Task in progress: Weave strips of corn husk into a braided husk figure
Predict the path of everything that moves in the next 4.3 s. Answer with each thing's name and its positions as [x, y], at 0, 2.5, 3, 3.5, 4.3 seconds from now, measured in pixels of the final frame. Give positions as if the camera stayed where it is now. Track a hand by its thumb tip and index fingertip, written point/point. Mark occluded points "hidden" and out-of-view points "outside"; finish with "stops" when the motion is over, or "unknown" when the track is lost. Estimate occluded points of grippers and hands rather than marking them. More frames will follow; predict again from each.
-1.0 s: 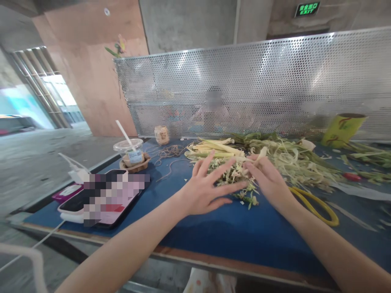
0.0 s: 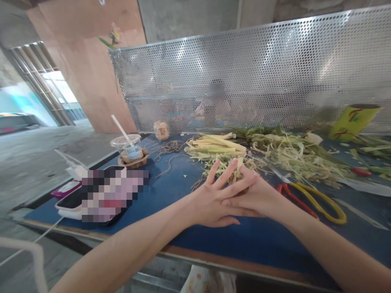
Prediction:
cross-shaped braided husk figure: [239, 167] hidden [245, 182] [235, 184] [243, 168]
left hand: [239, 220]/[261, 211] [250, 260]/[272, 245] [247, 244]/[266, 233] [253, 263]/[293, 275] [239, 209]/[237, 204]

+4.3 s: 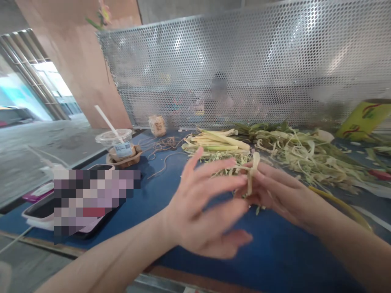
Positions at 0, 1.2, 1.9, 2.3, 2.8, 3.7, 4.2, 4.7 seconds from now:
cross-shaped braided husk figure: [252, 172] [239, 179] [235, 187] [234, 191] [231, 191] [241, 196] [241, 182] [237, 183]
left hand: [249, 229]/[246, 221] [232, 185]/[229, 196] [240, 190]/[234, 196] [244, 192]/[239, 201] [237, 191]/[235, 199] [246, 198]/[247, 204] [238, 195]/[240, 172] [224, 192]/[219, 195]
right hand: [251, 175]/[241, 175] [241, 175]/[239, 184] [241, 181]/[248, 193] [248, 178]/[271, 197] [244, 182]/[250, 187] [243, 172]/[256, 191] [234, 186]/[237, 178] [230, 190]/[231, 187]

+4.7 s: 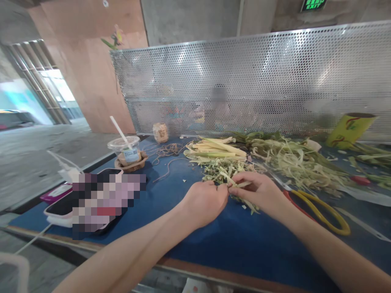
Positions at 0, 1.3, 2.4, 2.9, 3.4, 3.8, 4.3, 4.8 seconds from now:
cross-shaped braided husk figure: [234, 186] [227, 180] [225, 178] [226, 183] [225, 177] [224, 173] [229, 172] [229, 171]
left hand: [223, 193]/[219, 197] [230, 180]/[234, 183] [229, 184]/[231, 178] [230, 174]/[217, 190] [228, 173]/[227, 180] [231, 178]/[229, 181] [229, 173]/[229, 177] [227, 173]/[231, 175]
right hand: [228, 191]/[229, 189] [239, 188]/[233, 178] [238, 181]/[232, 177] [236, 182]/[236, 190] [227, 185]/[228, 188] [224, 186]/[224, 189] [233, 182]/[238, 196] [234, 181]/[235, 191]

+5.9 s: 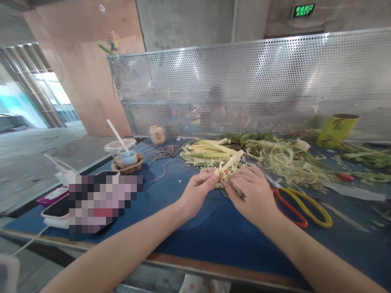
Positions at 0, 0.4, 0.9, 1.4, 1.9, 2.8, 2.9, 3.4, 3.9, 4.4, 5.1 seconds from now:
cross-shaped braided husk figure: [222, 173] [222, 175] [220, 180] [219, 178] [202, 167] [221, 201] [220, 208] [221, 221] [220, 220] [217, 217] [212, 216]
narrow green corn husk: hidden hidden hidden hidden hidden hidden hidden hidden [222, 143] [221, 130] [222, 142]
left hand: [218, 175]/[224, 180] [219, 180]/[224, 179] [224, 184]/[221, 180] [218, 175]/[217, 176] [201, 159]/[200, 159] [222, 187]/[216, 190] [224, 194]/[217, 198] [225, 209]/[219, 212] [222, 204]/[217, 207] [221, 203]/[219, 197] [211, 190]/[214, 191]
right hand: [225, 181]/[228, 189] [222, 187]/[224, 179] [223, 186]/[222, 190] [219, 188]/[223, 195] [244, 166]/[238, 170] [362, 140]/[354, 129] [354, 140]/[344, 129] [230, 151]/[230, 148] [227, 150]/[228, 147] [234, 143]/[235, 141] [235, 152]/[230, 151]

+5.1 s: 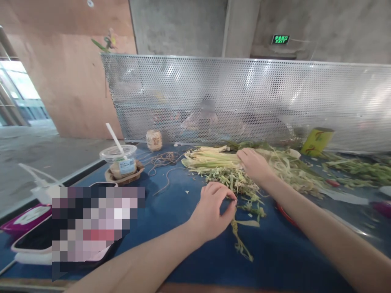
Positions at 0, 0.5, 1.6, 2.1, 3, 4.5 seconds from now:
wide pale yellow corn husk: hidden [209, 150] [216, 139] [216, 142] [217, 148] [224, 149]
left hand: [231, 202]/[234, 203] [225, 199]/[230, 199] [226, 200]/[230, 201] [225, 200]/[229, 200] [223, 199]/[228, 199] [222, 179]/[220, 186]
right hand: [242, 161]/[237, 160] [219, 150]/[219, 147] [229, 133]/[228, 134] unknown

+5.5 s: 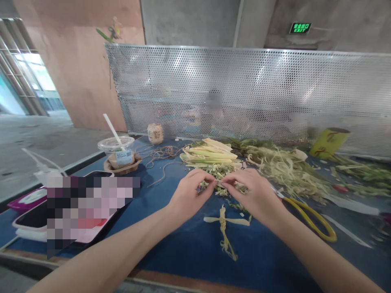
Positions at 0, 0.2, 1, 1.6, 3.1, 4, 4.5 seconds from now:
thin whitish husk strip: [221, 183] [224, 184] [234, 207] [232, 215] [229, 207] [232, 208] [230, 212]
left hand: [213, 182]/[214, 185] [216, 180]/[214, 181] [222, 192]/[220, 194] [220, 192]/[223, 195] [220, 191]/[221, 191] stops
right hand: [225, 184]/[222, 186] [224, 185]/[227, 188] [224, 191]/[229, 201] [221, 189]/[231, 203] [225, 190]/[227, 201] stops

